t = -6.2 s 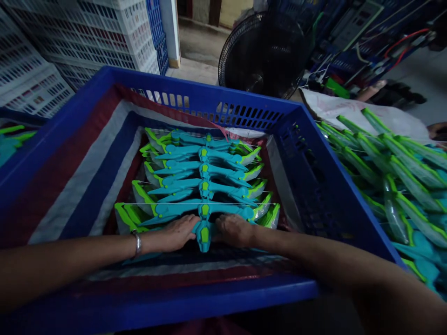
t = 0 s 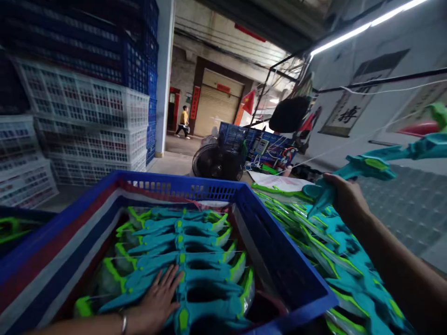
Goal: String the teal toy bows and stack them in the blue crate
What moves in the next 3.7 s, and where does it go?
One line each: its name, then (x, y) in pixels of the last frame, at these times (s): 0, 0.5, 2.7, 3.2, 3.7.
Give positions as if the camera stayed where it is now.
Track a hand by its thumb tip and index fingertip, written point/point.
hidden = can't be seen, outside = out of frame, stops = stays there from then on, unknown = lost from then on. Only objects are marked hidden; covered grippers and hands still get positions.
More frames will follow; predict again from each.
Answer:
teal and green toy bow: hidden (192, 224) (182, 256) stops
left hand: (175, 300)/(184, 274) (177, 300)/(185, 273) (180, 260)/(186, 246) (183, 262)/(188, 246) (185, 260)/(187, 243)

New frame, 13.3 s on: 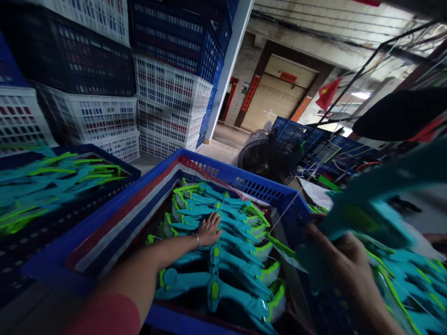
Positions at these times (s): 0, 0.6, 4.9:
teal and green toy bow: (367, 205) (259, 199) (220, 200)
left hand: (220, 231)/(220, 217) (220, 232)/(220, 219) (220, 219)/(219, 212)
right hand: (305, 225)/(307, 225) (270, 232)/(272, 233) (242, 204)/(243, 208)

